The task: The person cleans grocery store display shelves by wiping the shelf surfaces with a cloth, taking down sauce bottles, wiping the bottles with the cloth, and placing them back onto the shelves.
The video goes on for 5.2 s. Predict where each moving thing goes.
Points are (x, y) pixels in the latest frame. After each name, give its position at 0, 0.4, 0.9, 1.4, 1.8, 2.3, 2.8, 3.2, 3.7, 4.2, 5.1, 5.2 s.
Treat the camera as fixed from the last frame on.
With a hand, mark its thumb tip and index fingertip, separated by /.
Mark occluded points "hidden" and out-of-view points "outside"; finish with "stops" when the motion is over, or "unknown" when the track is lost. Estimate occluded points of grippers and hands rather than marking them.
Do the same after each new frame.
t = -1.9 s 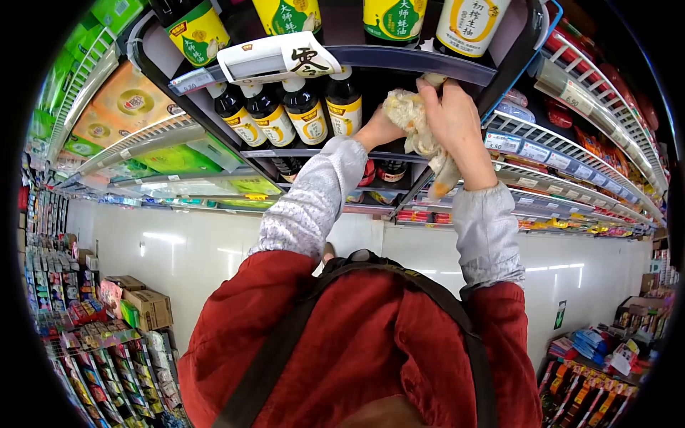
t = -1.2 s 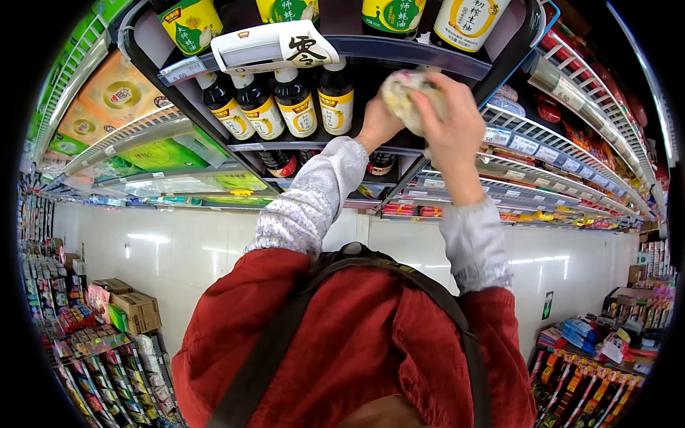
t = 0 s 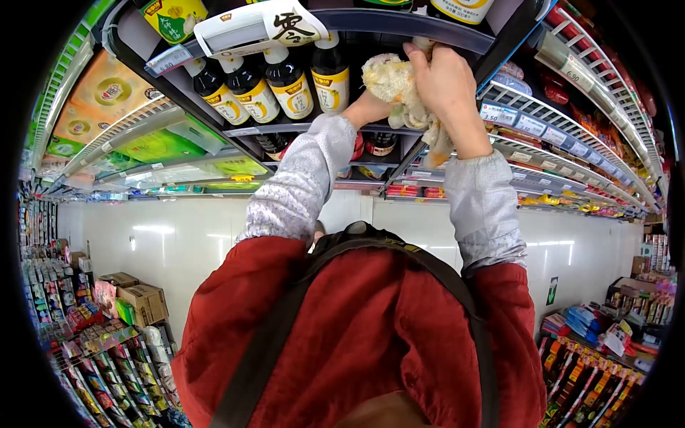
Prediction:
stained cream cleaning cloth: (402, 92) (400, 85) (405, 162) (403, 202) (366, 141) (339, 82) (338, 131) (434, 114) (351, 98) (284, 150) (337, 142) (331, 136)
dark soy sauce bottle with yellow-white label: (331, 79) (331, 79) (331, 79) (331, 77) (333, 73) (339, 75) (347, 79) (377, 122) (365, 196) (262, 166) (227, 249) (226, 251)
left hand: (410, 100)/(415, 79) (419, 104)/(409, 76) (348, 103)/(310, 86) (352, 81)/(312, 77) (349, 77)/(317, 68) (319, 68)/(333, 55) (362, 83)/(338, 61) (388, 142)/(357, 110) (362, 248)/(393, 202) (294, 196)/(267, 174) (239, 258)/(228, 250) (238, 260)/(228, 251)
right hand: (407, 47)/(425, 57) (405, 35)/(429, 34) (422, 119)/(425, 109) (409, 167)/(407, 157) (368, 97)/(376, 72) (325, 43)/(335, 30) (351, 97)/(358, 63) (416, 134)/(454, 87) (383, 58)/(337, 70) (275, 180)/(275, 156) (316, 113)/(329, 107) (318, 107)/(332, 100)

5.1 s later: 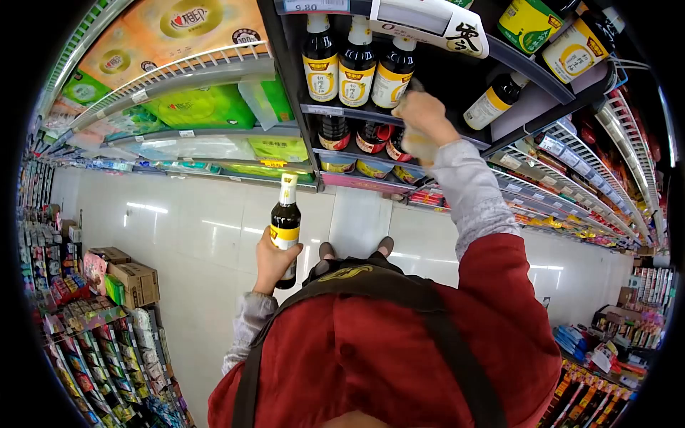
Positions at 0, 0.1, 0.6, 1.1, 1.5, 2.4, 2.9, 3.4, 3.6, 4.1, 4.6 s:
stained cream cleaning cloth: (417, 141) (410, 134) (411, 97) (421, 117) (476, 218) (494, 219) (475, 111) (468, 104) (461, 98) (464, 104) (467, 106)
dark soy sauce bottle with yellow-white label: (285, 232) (282, 234) (296, 230) (343, 176) (431, 121) (461, 82) (470, 79) hidden hidden hidden hidden
left hand: (299, 244)/(284, 234) (297, 245)/(284, 234) (315, 243)/(300, 231) (357, 201)/(339, 181) (443, 147)/(425, 107) (463, 99)/(448, 75) (448, 82)/(441, 73) (450, 98)/(442, 82) (448, 97)/(442, 82) (439, 77)/(440, 70) (463, 86)/(450, 78)
right hand: (405, 110)/(414, 107) (405, 105)/(414, 101) (391, 70)/(394, 61) (425, 112)/(425, 114) (475, 200)/(475, 204) (502, 197)/(495, 201) (476, 68)/(486, 67) (471, 53)/(480, 56) (462, 46)/(473, 49) (460, 56)/(477, 58) (466, 57)/(491, 57)

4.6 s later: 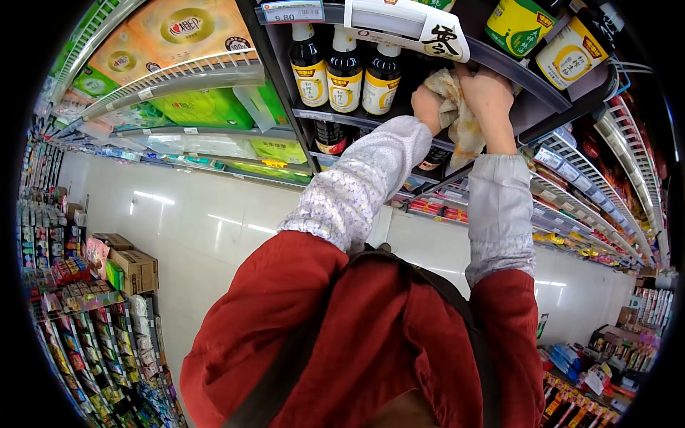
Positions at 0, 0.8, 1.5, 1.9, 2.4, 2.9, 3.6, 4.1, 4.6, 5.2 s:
stained cream cleaning cloth: (456, 113) (439, 192) (411, 178) (428, 202) (446, 210) (443, 206) (462, 167) (410, 117) (385, 149) (415, 221)
dark soy sauce bottle with yellow-white label: (381, 82) (381, 82) (381, 82) (381, 82) (381, 82) (394, 75) (448, 120) (404, 172) (358, 138) (361, 155)
left hand: (456, 93)/(443, 85) (420, 157)/(425, 154) (388, 188)/(393, 182) (407, 212)/(408, 199) (410, 99)/(366, 79) (414, 82)/(375, 66) (447, 131)/(439, 98) (382, 188)/(432, 186) (374, 167)/(350, 140) (379, 164)/(374, 152)
right hand: (454, 62)/(484, 62) (468, 147)/(443, 154) (441, 167)/(423, 162) (456, 172)/(428, 164) (471, 186)/(446, 176) (465, 180)/(440, 177) (494, 160)/(487, 137) (439, 126)/(393, 96) (382, 134)/(393, 100) (414, 216)/(420, 188)

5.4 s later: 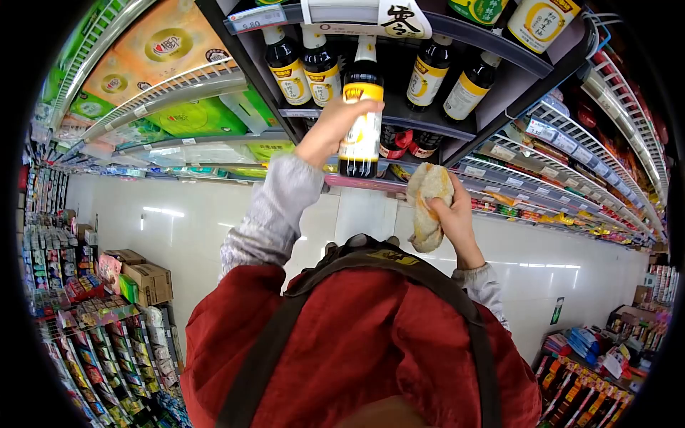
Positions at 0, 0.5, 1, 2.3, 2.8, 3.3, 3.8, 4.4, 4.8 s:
stained cream cleaning cloth: (428, 205) (457, 212) (454, 215) (348, 77) (397, 86) (398, 86) (340, 67) (395, 170) (414, 180)
dark soy sauce bottle with yellow-white label: (362, 116) (390, 61) hidden hidden hidden hidden hidden hidden hidden
dark soy sauce bottle with yellow-white label: (322, 74) (322, 74) (322, 74) (333, 72) (355, 67) (358, 65) (373, 61) (390, 56) (401, 58)
left hand: (381, 108)/(377, 108) (406, 54)/(392, 44) (430, 52)/(421, 40) (340, 74)/(323, 68) (361, 88)/(346, 56) (366, 89)/(359, 56) (363, 76)/(353, 63) (406, 66)/(386, 41) (414, 65)/(406, 46)
right hand: (429, 199)/(433, 172) (459, 212)/(464, 185) (456, 215)/(458, 189) (353, 46)/(351, 36) (400, 38)/(389, 36) (416, 40)/(399, 38) (342, 64)/(365, 35) (398, 173)/(402, 142) (417, 183)/(421, 152)

